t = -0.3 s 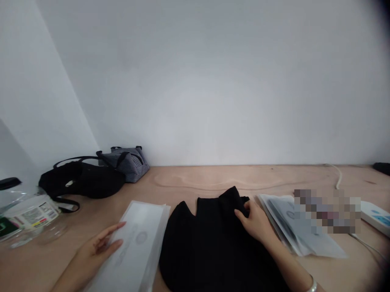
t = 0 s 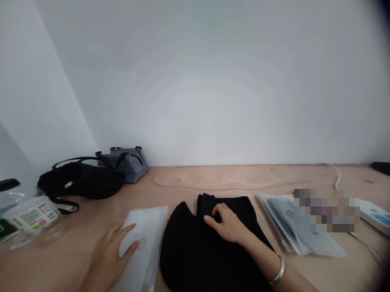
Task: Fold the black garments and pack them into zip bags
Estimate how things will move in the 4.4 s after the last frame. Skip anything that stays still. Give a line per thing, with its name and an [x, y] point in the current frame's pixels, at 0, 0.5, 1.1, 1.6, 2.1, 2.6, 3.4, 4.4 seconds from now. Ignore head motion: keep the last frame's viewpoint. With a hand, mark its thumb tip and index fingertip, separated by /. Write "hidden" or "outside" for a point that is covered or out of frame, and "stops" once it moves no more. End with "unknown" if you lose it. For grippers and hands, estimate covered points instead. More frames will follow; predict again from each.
frosted zip bag: [304, 226] [304, 226] [304, 226] [304, 226] [304, 226] [304, 226] [304, 226] [207, 248]
black balaclava: [225, 243] [229, 248] [223, 249] [221, 247] [223, 248] [229, 266] [245, 241] [245, 241]
left hand: [138, 239]/[137, 227] [229, 253]/[234, 235] [193, 225]/[190, 220] [198, 207]/[197, 199] [193, 205]/[194, 207] [179, 241]/[183, 244] unknown
right hand: [210, 216]/[215, 216] [253, 236]/[235, 225] [241, 225]/[235, 221] [241, 211]/[229, 203] [245, 207]/[233, 199] [273, 252]/[262, 250] [237, 243]/[230, 227] [225, 235]/[215, 231]

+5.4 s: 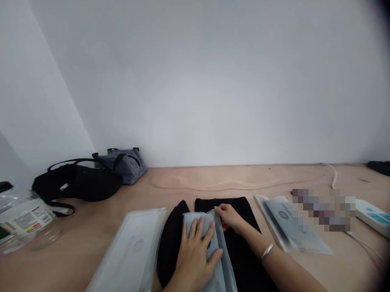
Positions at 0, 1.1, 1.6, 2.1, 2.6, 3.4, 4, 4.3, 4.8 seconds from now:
frosted zip bag: [208, 251] [208, 253] [209, 253] [208, 253] [208, 253] [127, 251] stops
black balaclava: hidden hidden hidden hidden [247, 243] [236, 241] [226, 245] [230, 246] [220, 244]
right hand: [216, 207]/[216, 213] [230, 283]/outside [218, 237]/[220, 242] unknown

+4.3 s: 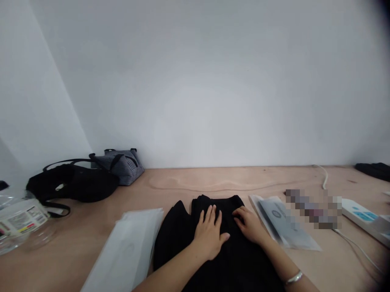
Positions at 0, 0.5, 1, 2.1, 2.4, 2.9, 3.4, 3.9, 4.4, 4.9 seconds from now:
frosted zip bag: [285, 223] [285, 223] [285, 223] [285, 223] [285, 223] [253, 223] [215, 224] [193, 254] stops
black balaclava: [225, 245] [217, 241] [214, 241] [216, 261] [227, 252] stops
left hand: [229, 233]/[223, 213] [187, 229]/[181, 211] [192, 204]/[191, 197] [194, 253]/[199, 242] [205, 266]/[204, 236] [204, 266]/[202, 236] [172, 233]/[176, 217] [214, 260]/[209, 228] [203, 249]/[204, 228] [205, 250]/[204, 228]
right hand: [238, 219]/[233, 218] [237, 218]/[232, 217] [235, 206]/[227, 202] [236, 252]/[232, 240] [222, 269]/[214, 239] unknown

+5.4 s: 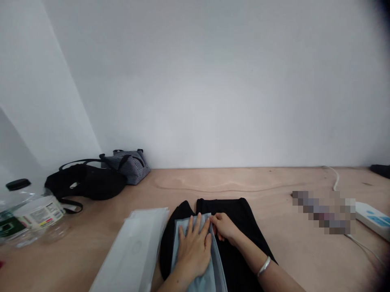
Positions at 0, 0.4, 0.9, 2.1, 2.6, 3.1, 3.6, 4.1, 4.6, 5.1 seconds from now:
frosted zip bag: [199, 253] [198, 254] [198, 253] [199, 254] [158, 250] [144, 250] [128, 249] stops
black balaclava: hidden hidden hidden [247, 247] [241, 245] [236, 245] [232, 247] [223, 245] [222, 244] [216, 243]
left hand: [209, 236]/[210, 219] [208, 237]/[209, 219] [208, 234]/[209, 217] [188, 253]/[188, 235] [149, 244]/[142, 229] unknown
right hand: [211, 217]/[211, 225] [214, 243]/[216, 250] unknown

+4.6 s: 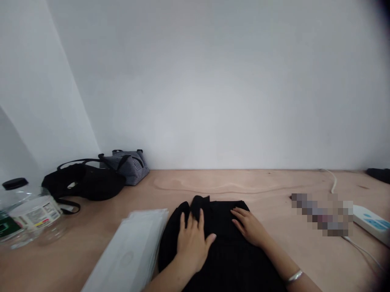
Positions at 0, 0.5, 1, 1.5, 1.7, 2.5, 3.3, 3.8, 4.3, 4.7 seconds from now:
black balaclava: [222, 245] [216, 244] [218, 246] [223, 274] [222, 260] [216, 239] [209, 185] [212, 194] [218, 250] [218, 252]
stack of black balaclavas: [181, 238] [181, 238] [181, 238] [181, 238] [190, 238] [217, 239] [209, 183] [211, 186] stops
left hand: [213, 233]/[202, 212] [195, 227]/[191, 208] [189, 206]/[189, 206] [173, 284]/[179, 285] [186, 283]/[194, 279] [182, 269]/[197, 245] [198, 198]/[198, 193] [197, 213]/[198, 218] unknown
right hand: [235, 220]/[230, 211] [238, 216]/[232, 211] [242, 204]/[237, 204] [294, 291]/[285, 290] [272, 289]/[268, 284] [242, 268]/[230, 249] [219, 202]/[218, 192] [227, 204]/[220, 192] [255, 269]/[243, 249] [233, 237]/[233, 219]

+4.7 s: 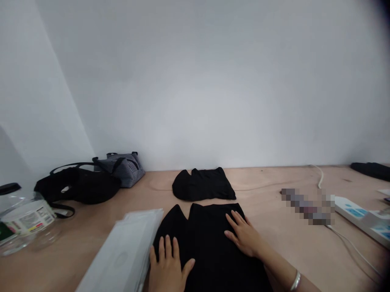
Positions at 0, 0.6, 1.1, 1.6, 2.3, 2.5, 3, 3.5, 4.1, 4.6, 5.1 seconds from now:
black balaclava: [210, 247] [209, 246] [213, 246] [210, 231] [211, 231] [213, 229] [212, 226] [216, 226] [199, 226] [203, 230] [204, 230]
left hand: [192, 258]/[178, 237] outside/[185, 282] [165, 252]/[164, 254] [185, 219]/[187, 212] [182, 233]/[179, 218] [181, 233]/[173, 222] [185, 222]/[175, 210] [217, 247]/[219, 225] [197, 265]/[178, 233] [198, 261]/[188, 220] [211, 265]/[203, 222]
right hand: [225, 232]/[226, 215] outside/[245, 274] [271, 248]/[255, 242] [238, 217]/[229, 208] [198, 236]/[198, 217] [207, 232]/[208, 215] [190, 236]/[192, 216] [243, 231]/[240, 207] [205, 223]/[201, 204] [214, 252]/[203, 227] [215, 248]/[207, 231]

